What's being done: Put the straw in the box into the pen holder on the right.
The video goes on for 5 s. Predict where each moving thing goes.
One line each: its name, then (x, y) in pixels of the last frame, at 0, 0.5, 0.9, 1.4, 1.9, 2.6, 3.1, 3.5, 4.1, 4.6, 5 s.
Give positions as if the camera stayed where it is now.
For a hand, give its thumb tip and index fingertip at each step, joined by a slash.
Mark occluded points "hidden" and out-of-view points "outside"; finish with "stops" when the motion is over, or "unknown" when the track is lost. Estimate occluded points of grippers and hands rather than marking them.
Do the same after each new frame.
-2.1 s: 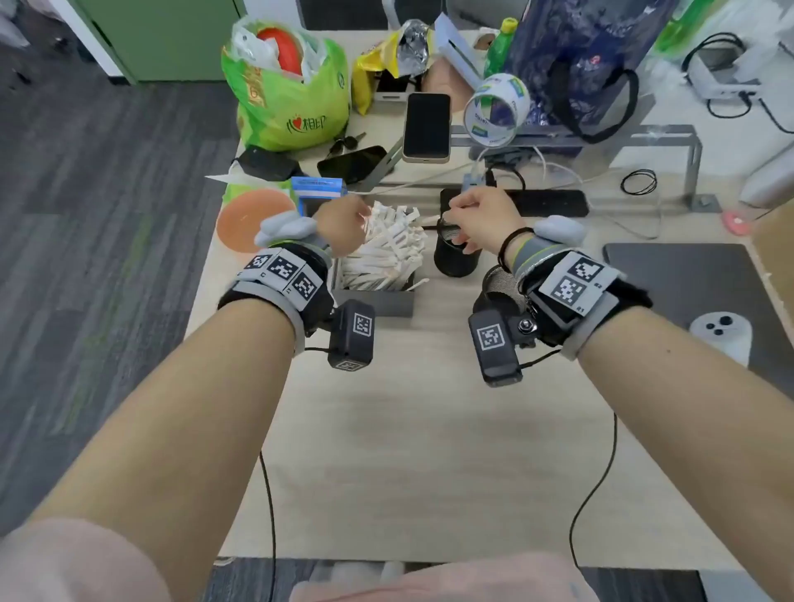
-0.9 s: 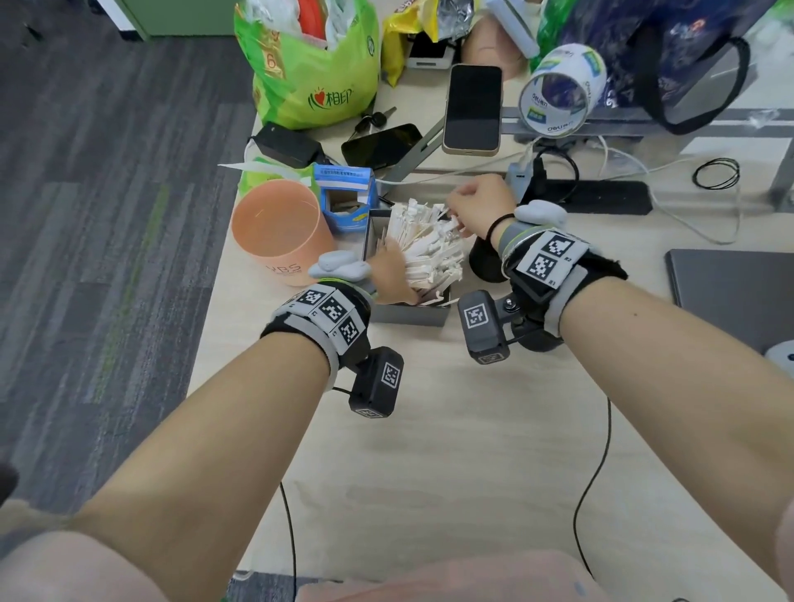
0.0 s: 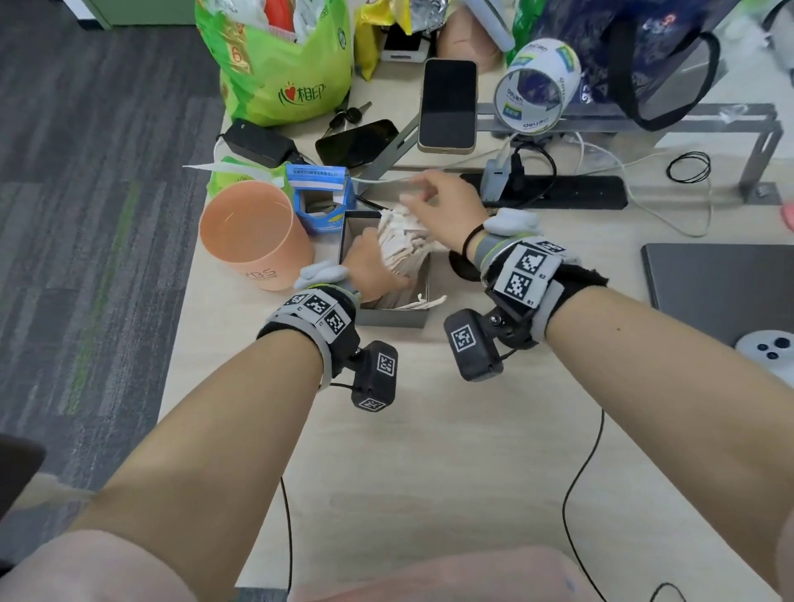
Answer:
bunch of white wrapped straws: (399, 242) (395, 250) (399, 255) (400, 258) (388, 249) (551, 166) (537, 200) (527, 203) (500, 211) (500, 211) (508, 222)
left hand: (415, 283)/(382, 240) (399, 261)/(384, 235) (401, 276)/(376, 252) (396, 252)/(389, 247) (394, 265)/(383, 249) (502, 138)/(487, 160) (531, 204)/(493, 172) (452, 173)/(451, 157) (368, 242)/(363, 248) (420, 283)/(353, 227) (411, 267)/(379, 246)
right hand: (404, 195)/(407, 185) (423, 203)/(427, 191) (418, 215)/(420, 203) (430, 238)/(429, 192) (383, 251)/(380, 211) (521, 235)/(528, 205) (490, 263)/(506, 211) (473, 227)/(532, 152) (465, 203)/(452, 149) (489, 211)/(456, 176) (489, 216)/(486, 192)

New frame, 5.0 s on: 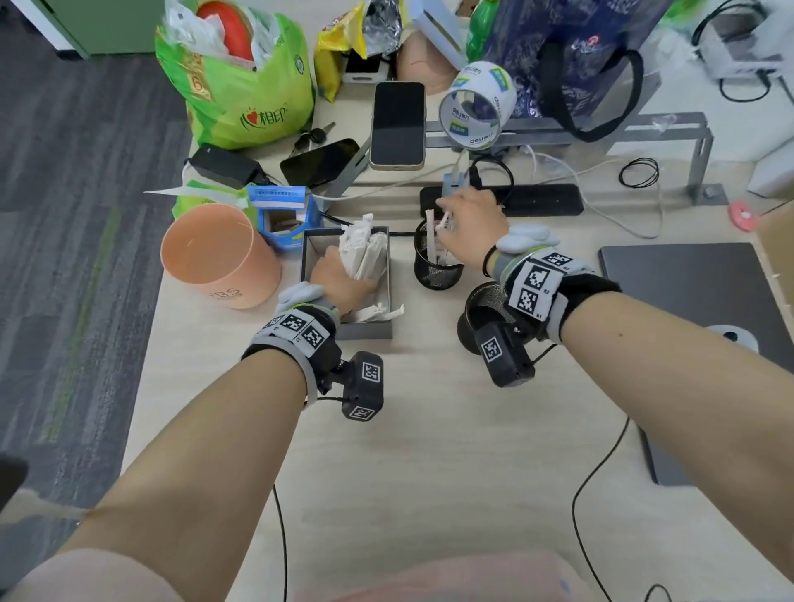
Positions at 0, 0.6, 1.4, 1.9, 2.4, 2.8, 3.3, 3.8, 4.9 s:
bunch of white wrapped straws: (438, 236) (436, 221) (443, 251) (454, 257) (449, 258) (458, 260) (475, 248) hidden hidden
bunch of white wrapped straws: (360, 252) (325, 250) (321, 241) (318, 231) (300, 217) (383, 211) (439, 234) (465, 237) (516, 244)
left hand: (373, 280)/(342, 261) (339, 253)/(332, 258) (341, 239)/(326, 247) (345, 224)/(334, 239) (326, 196)/(313, 219) (396, 185)/(389, 196) (453, 236)/(430, 241) (463, 261)/(431, 217) (486, 261)/(480, 211)
right hand: (442, 228)/(441, 205) (409, 247)/(450, 180) (439, 283)/(443, 227) (432, 242)/(448, 212) (439, 251)/(449, 221) (457, 237)/(451, 228) (462, 234)/(451, 200) (471, 209)/(463, 177) (507, 249)/(497, 239)

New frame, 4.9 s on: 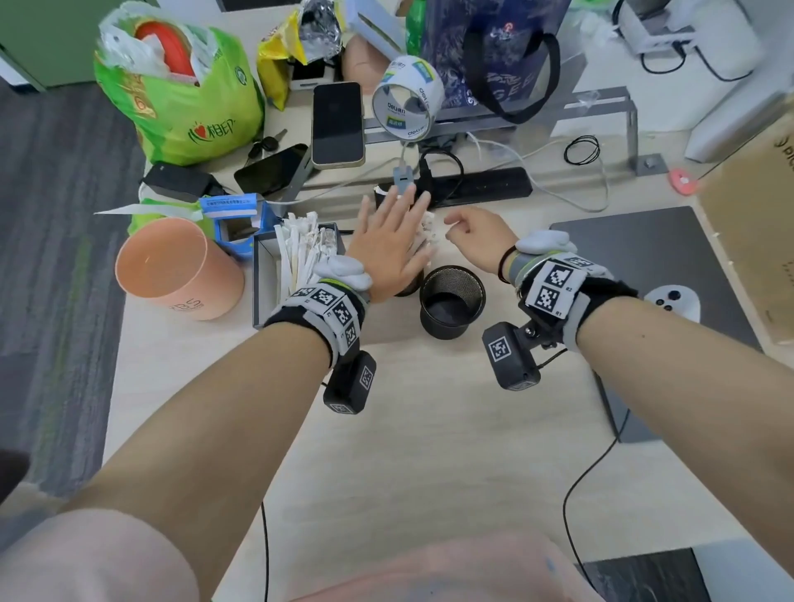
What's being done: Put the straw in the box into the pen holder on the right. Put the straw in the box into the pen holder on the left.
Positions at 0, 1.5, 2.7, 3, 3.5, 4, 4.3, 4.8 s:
black mesh pen holder: (450, 302) (428, 301) (399, 284) (398, 284) (400, 285) (398, 285) (398, 286) (392, 289)
bunch of white wrapped straws: hidden hidden (316, 244) (311, 240) (314, 249) (306, 246) (302, 249) (257, 223)
left hand: (431, 246)/(422, 199) (377, 236)/(393, 240) (340, 279)/(291, 260) (325, 266)/(297, 253) (313, 278)/(299, 267) (299, 267)/(292, 260) (307, 261)/(295, 254) (269, 231)/(263, 248)
right hand: (453, 233)/(444, 224) (459, 300)/(451, 294) (422, 280)/(419, 276) (420, 281)/(419, 275) (418, 281)/(422, 275) (417, 281)/(421, 276) (418, 282)/(421, 278) (406, 286)/(414, 285)

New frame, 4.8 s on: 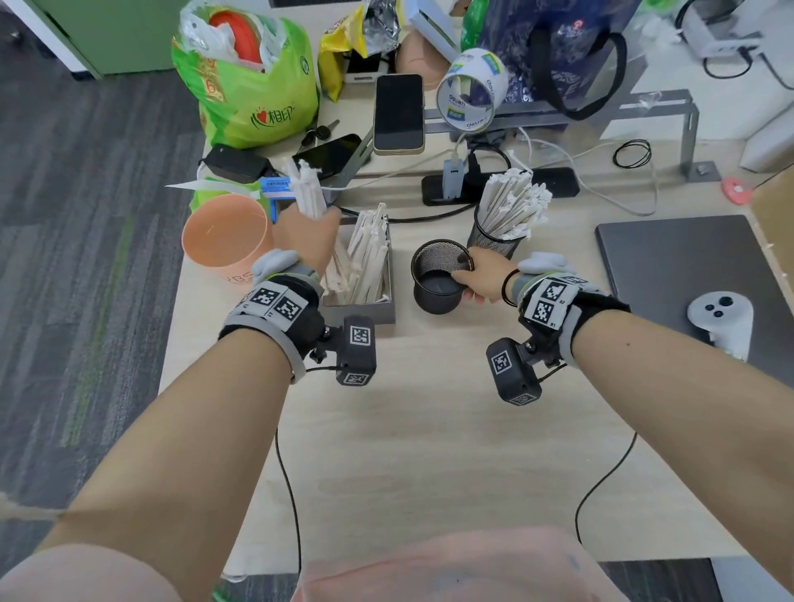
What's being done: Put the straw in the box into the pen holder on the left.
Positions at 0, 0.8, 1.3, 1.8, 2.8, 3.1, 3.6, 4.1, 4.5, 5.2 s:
bunch of white wrapped straws: (313, 205) (431, 232) (446, 255) (446, 255) (446, 255) (446, 255) (440, 255) (441, 249) (452, 251) (450, 252)
bunch of white wrapped straws: hidden hidden hidden hidden (363, 234) (353, 227) (358, 230) (364, 231) (348, 239) (340, 240)
left hand: (332, 209)/(327, 224) (465, 229)/(443, 227) (404, 222)/(397, 228) (369, 282)/(335, 275) (379, 256)/(371, 249) (376, 245)/(359, 239) (371, 246)/(361, 241) (375, 241)/(369, 247) (364, 244)/(353, 255) (357, 245)/(352, 254)
right hand: (454, 273)/(462, 273) (487, 253)/(488, 268) (450, 288)/(463, 273) (434, 273)/(459, 247) (437, 274)/(458, 247) (437, 274)/(457, 246) (413, 263)/(442, 240) (431, 243)/(437, 233) (443, 244)/(449, 234) (443, 247)/(449, 235)

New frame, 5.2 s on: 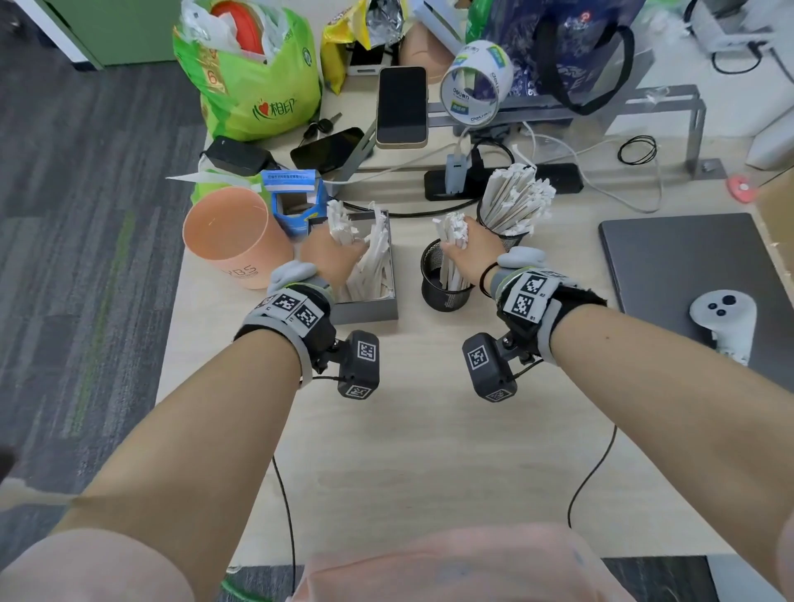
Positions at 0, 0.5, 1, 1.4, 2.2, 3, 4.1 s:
bunch of white wrapped straws: (342, 233) (323, 207) (402, 209) (446, 241) (450, 245) (461, 245) (449, 249)
left hand: (359, 238)/(354, 248) (345, 198)/(340, 216) (416, 183)/(406, 192) (455, 245)/(434, 226) (432, 173)/(427, 192) (448, 234)/(450, 205) (367, 265)/(342, 257)
right hand: (445, 242)/(452, 229) (451, 241)/(456, 233) (452, 236)/(464, 218) (452, 249)/(465, 222) (456, 263)/(482, 227) (450, 275)/(477, 227) (442, 249)/(453, 224)

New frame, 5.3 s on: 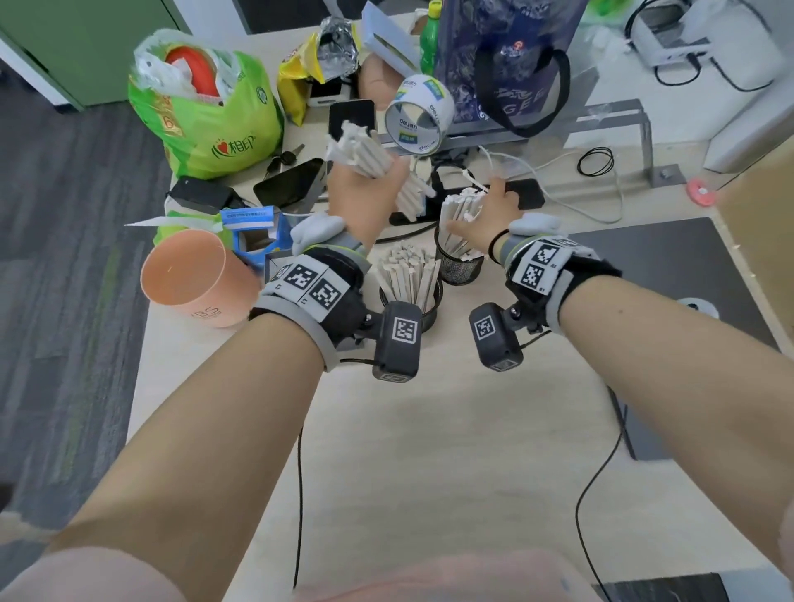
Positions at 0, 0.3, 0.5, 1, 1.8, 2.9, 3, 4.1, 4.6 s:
black mesh pen holder: (459, 259) (459, 259) (459, 259) (459, 259) (459, 259) (455, 268) (453, 267) (467, 267) (437, 272)
black mesh pen holder: (413, 303) (413, 303) (413, 303) (413, 303) (413, 303) (413, 303) (413, 303) (400, 277) (393, 271)
bunch of white wrapped straws: (408, 276) (408, 276) (408, 276) (408, 276) (408, 276) (408, 276) (408, 276) (390, 241) (381, 234)
bunch of white wrapped straws: (378, 169) (441, 199) (450, 206) (489, 221) hidden (467, 227) (467, 227) (484, 228) (449, 231)
left hand: (403, 160)/(402, 169) (458, 198)/(452, 205) (475, 209)/(454, 213) (480, 208)/(484, 193) (468, 238)/(461, 178) (371, 287)/(346, 281) (366, 311)/(341, 301) (395, 282)/(384, 284) (387, 274)/(375, 281)
right hand: (446, 223)/(491, 190) (482, 213)/(487, 214) (483, 214)/(486, 215) (482, 224)/(499, 202) (484, 241)/(473, 189) (470, 269)/(459, 254) (461, 280)/(451, 267) (479, 292)/(492, 291) (448, 298)/(460, 299)

